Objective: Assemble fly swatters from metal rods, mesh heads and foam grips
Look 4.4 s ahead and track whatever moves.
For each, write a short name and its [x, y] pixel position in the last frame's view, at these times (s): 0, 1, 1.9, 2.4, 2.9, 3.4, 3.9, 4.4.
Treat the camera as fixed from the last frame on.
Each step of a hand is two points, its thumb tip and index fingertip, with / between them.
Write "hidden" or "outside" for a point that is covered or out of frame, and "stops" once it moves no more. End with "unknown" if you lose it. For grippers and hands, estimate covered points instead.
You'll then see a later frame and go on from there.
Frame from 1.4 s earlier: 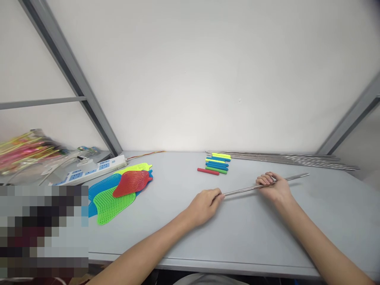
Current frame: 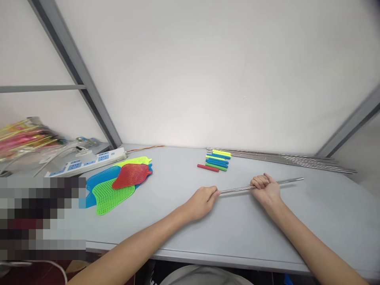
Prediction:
left hand: [219, 192]/[213, 202] [221, 193]/[214, 203] [218, 192]/[213, 203] [219, 192]/[214, 204] [220, 192]/[215, 204] [222, 193]/[217, 205] [224, 193]/[219, 206] [224, 196]/[221, 206]

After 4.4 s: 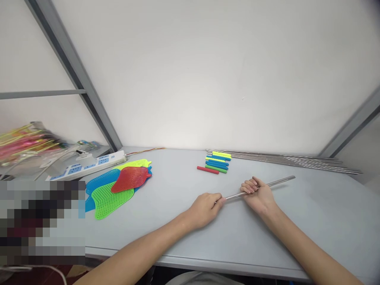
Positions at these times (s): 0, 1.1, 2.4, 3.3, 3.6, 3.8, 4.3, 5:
left hand: [224, 200]/[220, 209] [222, 199]/[221, 205] [217, 194]/[218, 200] [217, 193]/[219, 196] [217, 193]/[215, 200] [217, 193]/[213, 202] [221, 201]/[215, 210] [221, 203]/[215, 211]
right hand: [252, 179]/[257, 186] [262, 175]/[268, 181] [269, 179]/[273, 183] [271, 178]/[273, 182] [271, 178]/[273, 181] [270, 176]/[273, 181] [269, 176]/[274, 183] [264, 179]/[271, 188]

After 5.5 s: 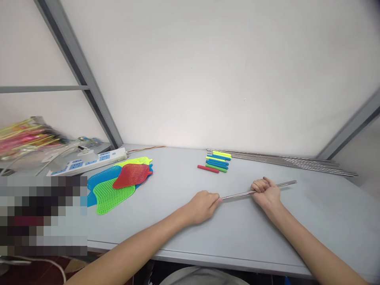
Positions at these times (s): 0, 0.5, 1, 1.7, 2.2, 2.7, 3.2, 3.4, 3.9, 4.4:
left hand: [222, 201]/[215, 209] [222, 200]/[214, 209] [222, 200]/[214, 209] [223, 193]/[217, 203] [221, 191]/[216, 201] [221, 191]/[215, 202] [223, 198]/[218, 209] [221, 197]/[219, 209] [219, 193]/[216, 204] [218, 193]/[216, 205]
right hand: [263, 179]/[269, 188] [264, 179]/[269, 188] [265, 177]/[270, 187] [270, 174]/[275, 182] [270, 175]/[276, 183] [270, 175]/[276, 183] [268, 174]/[274, 183] [268, 172]/[273, 181] [265, 176]/[271, 185] [265, 177]/[270, 185]

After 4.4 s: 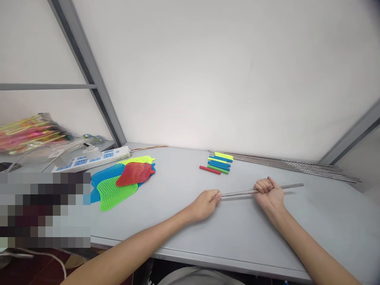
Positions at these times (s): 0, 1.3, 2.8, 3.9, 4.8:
silver metal rod: [257, 191] [259, 191] [250, 187] [244, 186] [243, 188]
left hand: [220, 194]/[217, 205] [221, 196]/[219, 207] [229, 212]/[227, 213] [222, 193]/[224, 198] [220, 195]/[219, 204]
right hand: [267, 179]/[272, 188] [268, 177]/[273, 187] [252, 171]/[253, 176] [270, 172]/[272, 173] [274, 174]/[279, 180]

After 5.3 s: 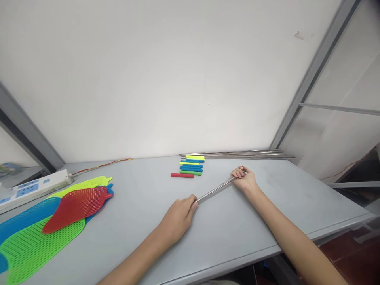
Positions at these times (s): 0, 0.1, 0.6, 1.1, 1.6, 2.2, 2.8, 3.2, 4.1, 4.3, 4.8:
left hand: [197, 203]/[198, 210] [196, 203]/[197, 210] [197, 203]/[194, 215] stops
right hand: [241, 167]/[244, 171] [241, 167]/[244, 171] [242, 167]/[245, 172] [242, 168]/[246, 173] [242, 168]/[246, 173] [242, 169]/[246, 176] [243, 173]/[247, 179] [244, 173]/[248, 179] [240, 176]/[243, 182] stops

